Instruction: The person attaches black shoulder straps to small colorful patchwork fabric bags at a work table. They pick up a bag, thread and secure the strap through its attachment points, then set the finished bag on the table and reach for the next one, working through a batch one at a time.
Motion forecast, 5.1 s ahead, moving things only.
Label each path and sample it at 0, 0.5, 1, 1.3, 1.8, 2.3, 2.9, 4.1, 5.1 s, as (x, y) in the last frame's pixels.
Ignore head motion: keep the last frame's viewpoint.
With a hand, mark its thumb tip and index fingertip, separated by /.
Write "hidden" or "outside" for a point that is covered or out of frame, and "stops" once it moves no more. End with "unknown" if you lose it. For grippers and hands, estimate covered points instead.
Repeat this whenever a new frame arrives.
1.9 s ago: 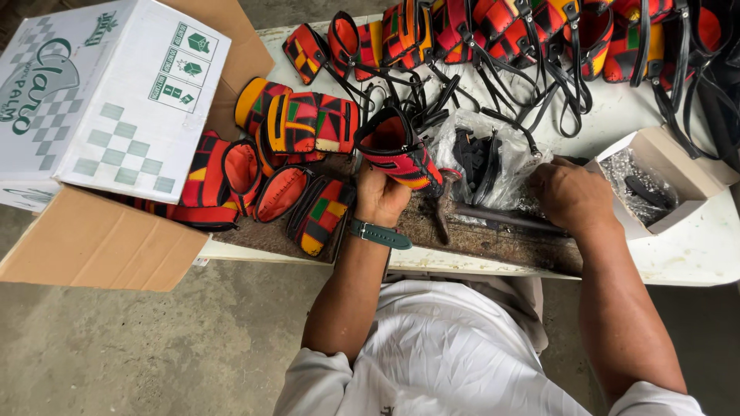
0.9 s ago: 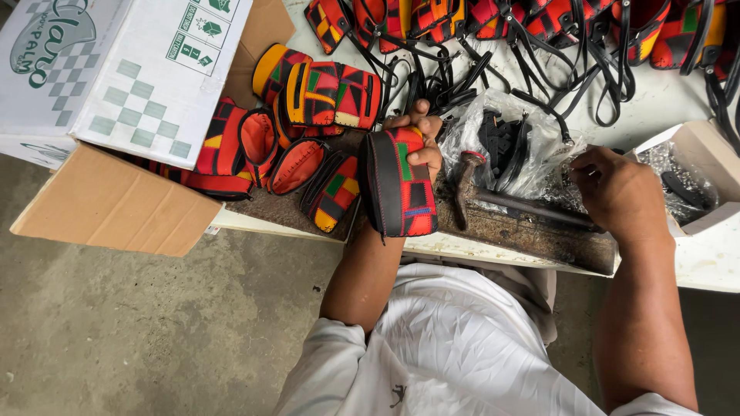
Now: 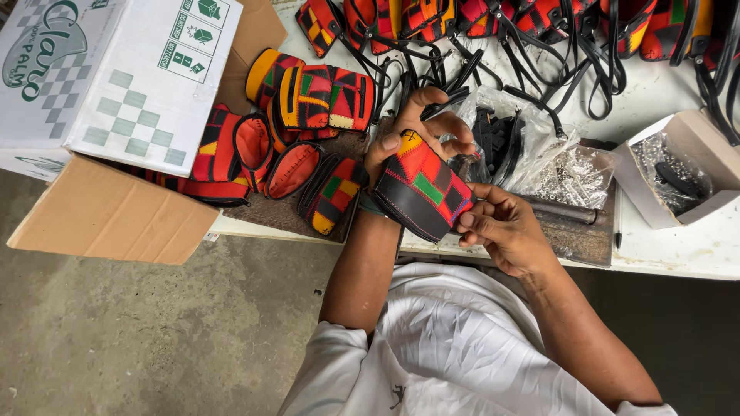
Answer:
colorful patchwork pouch: (422, 185) (431, 146) (444, 164) (467, 176) (480, 179) (466, 174) (454, 182) (408, 184) (423, 166)
left hand: (395, 141)/(443, 101) (407, 124)/(413, 115) (425, 142)/(426, 139) (484, 168)/(456, 146) (498, 172)/(467, 151) (487, 186)/(462, 152) (472, 196)/(450, 160) (419, 191)/(403, 167) (429, 166)/(408, 148)
right hand: (470, 217)/(462, 190) (516, 177)/(505, 175) (484, 164)/(485, 157) (489, 171)/(518, 156) (514, 176)/(545, 166) (492, 189)/(522, 168) (482, 201)/(503, 203) (572, 162)/(575, 172) (529, 157)/(526, 151)

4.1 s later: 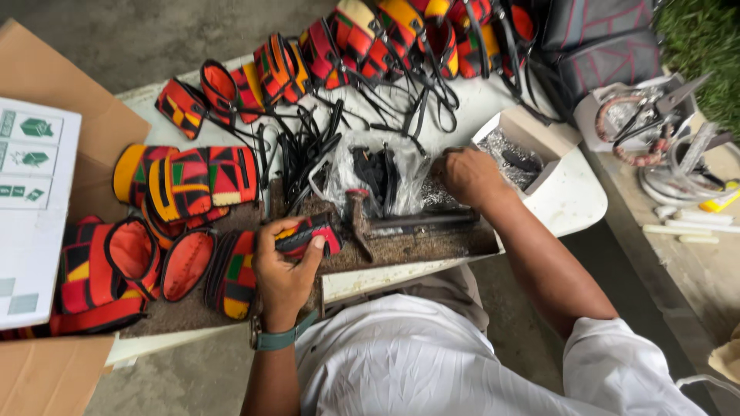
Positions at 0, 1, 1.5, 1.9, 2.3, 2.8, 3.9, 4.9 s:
colorful patchwork pouch: (308, 237) (311, 219) (325, 223) (327, 227) (326, 216) (359, 199) (329, 246) (312, 240)
clear plastic bag of black tabs: (373, 173) (373, 173) (373, 173) (373, 173) (373, 173) (373, 173) (373, 173) (392, 156)
slender metal hand tool: (266, 206) (266, 206) (266, 206) (266, 206) (266, 206) (261, 225) (327, 221) hidden
left hand: (320, 239)/(297, 223) (317, 216)/(292, 206) (346, 214)/(316, 197) (351, 220)/(323, 201) (361, 220)/(339, 202) (259, 223)/(251, 221) (332, 227)/(333, 219) (394, 108)/(395, 97)
right hand: (445, 170)/(450, 177) (403, 180)/(399, 176) (367, 208)/(392, 190) (371, 210)/(395, 194) (377, 211)/(393, 183) (415, 198)/(423, 178) (357, 224)/(351, 212) (512, 154)/(520, 153)

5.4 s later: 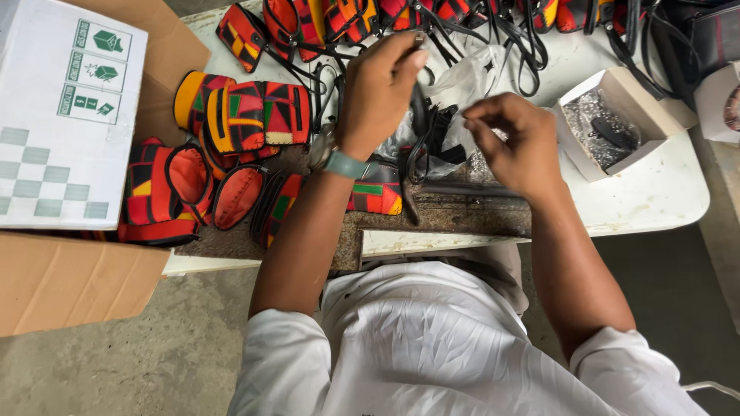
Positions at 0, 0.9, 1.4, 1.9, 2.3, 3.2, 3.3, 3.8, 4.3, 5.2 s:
black loop strap with metal ring: (419, 110) (385, 183) (395, 196) (424, 204) (415, 191) (417, 230) (409, 222) (408, 222) (403, 231) (411, 238)
small black leather tab: hidden (466, 115) (470, 118) (437, 147) (425, 166) (430, 173) (430, 177) (434, 173) (436, 184) (415, 197)
left hand: (425, 55)/(417, 41) (373, 146)/(372, 139) (383, 159)/(384, 153) (427, 165)/(423, 156) (418, 169)/(407, 162) (416, 186)/(421, 167) (412, 181)/(421, 163) (418, 177)/(426, 161) (425, 196)/(432, 176) (413, 208)/(409, 187)
right hand: (473, 127)/(474, 121) (466, 115)/(468, 110) (484, 107)/(484, 97) (444, 159)/(447, 128) (434, 184)/(434, 171) (434, 193)/(440, 180) (439, 192)/(443, 181) (445, 189)/(447, 179) (447, 200)/(450, 191) (425, 211)/(430, 204)

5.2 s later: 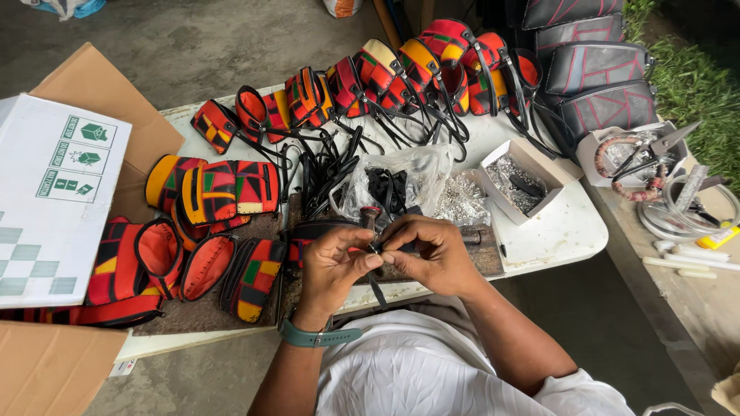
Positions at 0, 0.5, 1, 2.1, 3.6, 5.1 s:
colorful patchwork pouch: (310, 244) (310, 244) (310, 244) (310, 244) (310, 244) (347, 209)
black loop strap with metal ring: (377, 284) (376, 294) (367, 303) (369, 296) (381, 276) (410, 269)
small black leather tab: (377, 247) (391, 247) (389, 254) (394, 253) (387, 249) (369, 234)
left hand: (376, 258)/(371, 240) (385, 261)/(382, 242) (383, 264)/(381, 251) (391, 265)/(385, 250) (391, 260)/(387, 241) (357, 229)/(361, 228)
right hand: (387, 258)/(390, 252) (400, 255)/(406, 250) (399, 259)/(406, 256) (402, 256)/(401, 251) (398, 253)/(401, 238) (393, 232)/(385, 224)

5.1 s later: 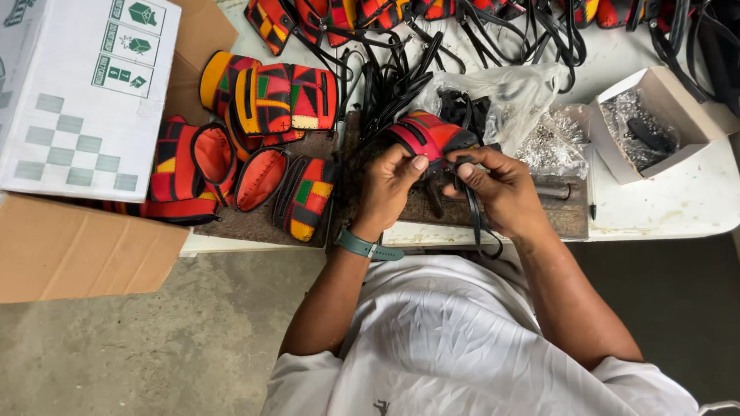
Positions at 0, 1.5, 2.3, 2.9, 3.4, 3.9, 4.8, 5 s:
colorful patchwork pouch: (428, 138) (437, 136) (428, 132) (443, 119) (432, 118) (421, 123) (449, 162) (448, 158)
black loop strap with metal ring: (476, 215) (452, 203) (447, 201) (467, 201) (473, 189) (477, 189) (518, 161) (468, 102)
small black leather tab: (436, 168) (425, 159) (422, 159) (441, 158) (452, 155) (448, 161) (442, 170) (441, 163)
left hand: (424, 160)/(427, 159) (421, 138)/(431, 130) (416, 143)/(422, 131) (435, 144)/(439, 141) (445, 154)/(446, 159) (459, 165)/(459, 156) (426, 180)/(434, 151) (433, 168)/(437, 160)
right hand: (465, 169)/(457, 159) (633, 125)/(648, 132) (636, 127)/(641, 123) (515, 158)/(519, 149) (464, 163)/(481, 142) (470, 164)/(493, 131) (459, 157)/(469, 132) (460, 153)/(468, 130)

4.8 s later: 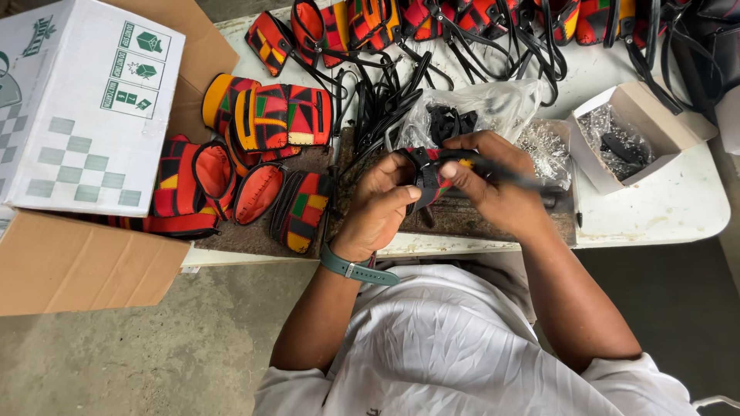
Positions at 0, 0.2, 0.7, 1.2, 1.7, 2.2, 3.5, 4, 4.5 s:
colorful patchwork pouch: (434, 173) (434, 170) (433, 174) (430, 176) (418, 184) (431, 176) (442, 149) (425, 162) (416, 213)
black loop strap with metal ring: (497, 171) (449, 117) (429, 108) (431, 111) (407, 124) (418, 113) (425, 102) (443, 89) (447, 147)
small black leather tab: (427, 181) (427, 175) (426, 172) (417, 172) (400, 170) (413, 164) (439, 159) (443, 175) (401, 188)
left hand: (412, 191)/(419, 163) (420, 180)/(423, 172) (423, 181)/(425, 175) (417, 184)/(412, 179) (401, 178)/(397, 177) (413, 171)/(412, 172) (436, 174)/(434, 165) (441, 189)/(438, 181) (395, 196)/(396, 196)
right hand: (441, 169)/(451, 145) (443, 165)/(451, 143) (438, 165)/(452, 143) (434, 180)/(451, 155) (608, 155)/(607, 147) (631, 131)/(636, 129) (449, 175)/(479, 152) (452, 186)/(481, 136) (454, 241)/(452, 194)

